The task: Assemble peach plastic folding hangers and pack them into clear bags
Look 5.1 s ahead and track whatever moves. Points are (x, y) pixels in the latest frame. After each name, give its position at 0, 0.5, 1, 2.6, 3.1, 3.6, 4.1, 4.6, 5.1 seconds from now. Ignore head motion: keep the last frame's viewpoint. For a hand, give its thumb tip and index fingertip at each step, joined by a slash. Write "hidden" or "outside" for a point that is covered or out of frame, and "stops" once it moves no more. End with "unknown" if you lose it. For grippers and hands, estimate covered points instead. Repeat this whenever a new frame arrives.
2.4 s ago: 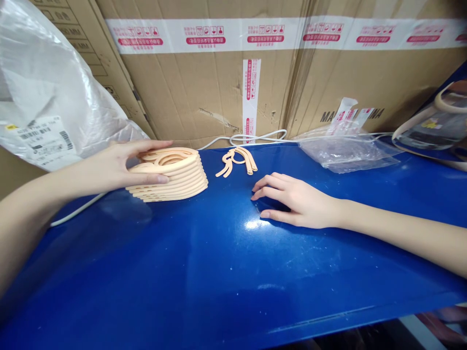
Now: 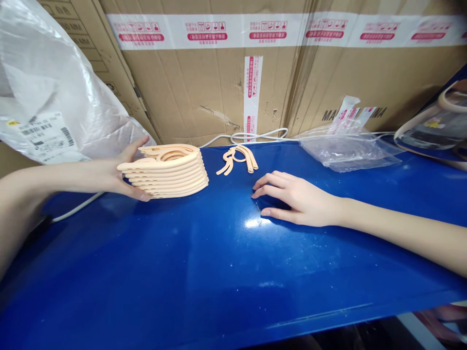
peach hanger arm: (246, 154) (246, 154) (246, 154) (246, 154) (247, 155) (247, 155) (256, 173) (273, 181) (299, 198)
peach hanger arm: (250, 153) (250, 153) (250, 153) (250, 153) (250, 153) (251, 153) (260, 171) (276, 178) (295, 192)
peach hanger hook: (236, 156) (236, 156) (236, 156) (236, 156) (236, 156) (236, 156) (241, 167) (238, 182) (238, 182)
left hand: (150, 193)/(145, 139) (150, 192)/(144, 135) (154, 189)/(143, 135) (152, 193)/(142, 139) (152, 193)/(142, 138) (142, 193)/(128, 130) unknown
right hand: (262, 216)/(254, 202) (211, 189)/(212, 155) (200, 183)/(198, 142) (198, 182)/(195, 152) (210, 178)/(207, 149) (248, 154)/(248, 148) (254, 174)/(249, 172) (269, 185)/(265, 178) (303, 201)/(300, 198)

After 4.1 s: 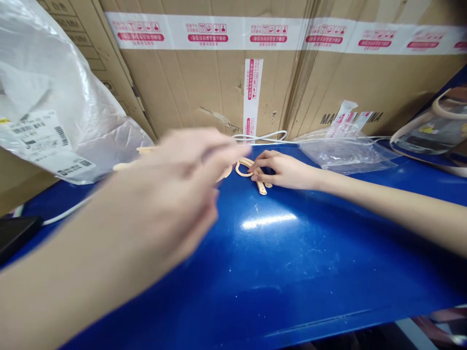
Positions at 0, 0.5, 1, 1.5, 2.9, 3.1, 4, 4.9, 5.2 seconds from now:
peach hanger arm: (256, 176) (272, 185) (299, 202) (269, 222) (267, 224) stops
peach hanger arm: (260, 174) (276, 182) (295, 196) (267, 215) (265, 216) stops
peach hanger hook: (240, 170) (237, 184) (237, 184) (237, 184) (237, 184) (237, 184) (237, 184) (235, 186) (236, 196)
small peach hanger clip: (223, 167) (223, 167) (223, 167) (223, 167) (230, 169) (231, 168) (238, 166) (262, 174) (261, 186)
small peach hanger clip: (231, 175) (231, 175) (231, 175) (231, 175) (231, 175) (231, 175) (237, 173) (263, 177) (260, 190)
right hand: (253, 177)/(249, 174) (269, 188)/(264, 182) (303, 205)/(300, 202) (276, 202)/(277, 201) (229, 168)/(222, 159) (231, 163)/(227, 158) (246, 170)/(249, 170) (272, 175)/(267, 173) (271, 189)/(265, 184)

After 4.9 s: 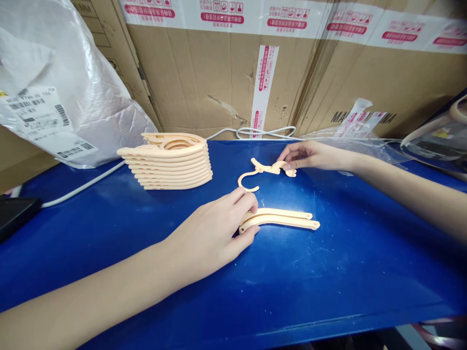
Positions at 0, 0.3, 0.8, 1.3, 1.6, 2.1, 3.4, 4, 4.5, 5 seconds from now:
peach hanger arm: (278, 221) (279, 221) (280, 220) (279, 220) (279, 220) (281, 222) (284, 220) (269, 219) (215, 197) (228, 194)
peach hanger hook: (244, 179) (247, 189) (247, 189) (247, 189) (247, 189) (241, 189) (261, 169) (264, 167) (260, 171) (262, 164)
small peach hanger clip: (274, 167) (274, 179) (271, 171) (269, 170) (269, 170) hidden (252, 169) stops
small peach hanger clip: (274, 171) (272, 184) (269, 177) (267, 173) (267, 173) hidden (253, 170) stops
left hand: (255, 225)/(253, 222) (255, 226)/(252, 223) (257, 220)/(253, 220) (256, 221)/(251, 221) (256, 225)/(249, 223) (254, 224)/(247, 230) (260, 221)/(249, 225) (250, 172)/(251, 185) (244, 190)/(232, 206) (247, 193)/(238, 200)
right hand: (283, 169)/(277, 167) (284, 183)/(276, 179) (280, 172)/(274, 167) (277, 170)/(272, 166) (274, 168)/(269, 163) (248, 188)/(247, 190) (259, 176)/(260, 183) (263, 174)/(256, 168) (262, 178)/(253, 180) (259, 176)/(256, 172)

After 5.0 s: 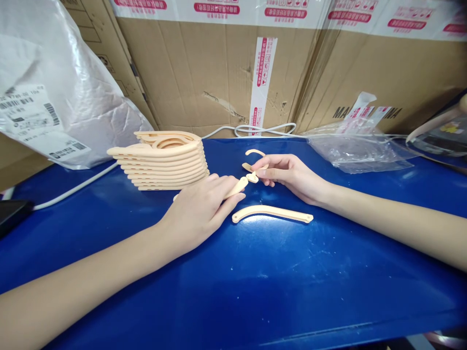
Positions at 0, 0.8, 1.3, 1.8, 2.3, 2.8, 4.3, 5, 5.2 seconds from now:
peach hanger arm: (223, 194) (227, 196) (226, 196) (226, 196) (224, 196) (222, 198) (214, 203) (214, 205) (211, 206)
peach hanger hook: (258, 162) (262, 162) (261, 166) (261, 170) (260, 172) (261, 164) (258, 168) stops
left hand: (242, 194)/(234, 201) (244, 198)/(231, 205) (244, 198)/(231, 207) (245, 199)/(238, 203) (246, 200)/(241, 198) (246, 200)/(235, 203) (240, 201)/(230, 211) stops
right hand: (255, 175)/(252, 171) (257, 181)/(255, 175) (257, 185)/(254, 179) (258, 189)/(252, 184) (257, 189)/(252, 187) (257, 179)/(254, 177) (254, 185)/(252, 187) (251, 185)/(253, 191) (250, 185)/(252, 192)

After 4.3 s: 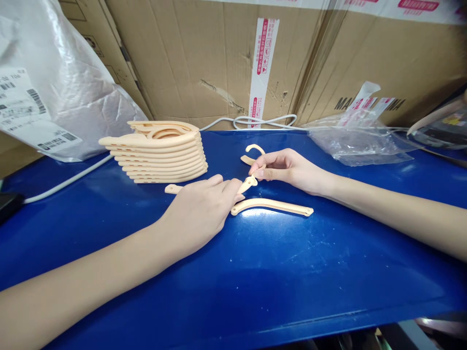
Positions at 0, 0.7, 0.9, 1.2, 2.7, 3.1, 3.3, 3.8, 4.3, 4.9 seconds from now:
peach hanger arm: (212, 194) (212, 197) (209, 198) (200, 203) (206, 216) (202, 216) (201, 217) (202, 225) (203, 226) (200, 224)
peach hanger arm: (271, 204) (271, 204) (271, 204) (271, 204) (268, 198) (269, 197) (269, 200) (268, 205) (270, 206) (282, 188)
peach hanger hook: (258, 157) (258, 159) (258, 157) (251, 166) (234, 159) (234, 162) (237, 166) (239, 168) (242, 166) (260, 174)
left hand: (239, 193)/(229, 203) (240, 196)/(227, 202) (238, 196)/(228, 200) (242, 192)/(233, 208) (240, 178)/(245, 187) (239, 177)/(242, 184) (242, 180)/(246, 190) (245, 189)/(247, 194) (246, 192)/(245, 200) (248, 208)/(240, 220)
right hand: (254, 176)/(252, 179) (250, 176)/(252, 182) (250, 176)/(251, 184) (245, 190)/(243, 193) (261, 193)/(270, 202) (256, 189)/(260, 190) (255, 208)/(263, 199) (252, 210)/(277, 206) (253, 210)/(281, 212) (262, 214)/(294, 192)

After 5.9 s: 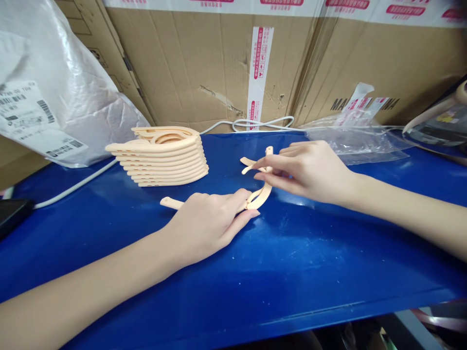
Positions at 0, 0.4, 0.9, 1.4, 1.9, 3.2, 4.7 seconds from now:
peach hanger arm: (207, 213) (227, 222) (269, 208) (274, 206) (275, 207) (262, 207) (267, 212)
peach hanger arm: (269, 175) (258, 184) (266, 180) (274, 181) (273, 181) (257, 185) (268, 178)
peach hanger hook: (256, 177) (254, 189) (269, 187) (272, 189) (272, 189) (270, 193) (266, 185)
small peach hanger clip: (252, 161) (252, 161) (252, 161) (265, 161) (265, 161) (240, 186) (238, 192)
left hand: (255, 212)/(242, 209) (265, 232)/(253, 214) (255, 211)/(249, 212) (250, 207)/(249, 208) (252, 209)/(246, 209) (241, 190)/(231, 206) (237, 194)/(235, 204)
right hand: (259, 175)/(256, 169) (260, 193)/(259, 184) (271, 180)/(263, 183) (282, 165)/(286, 159) (280, 169)/(284, 167) (260, 205)/(270, 195) (268, 220)/(261, 217)

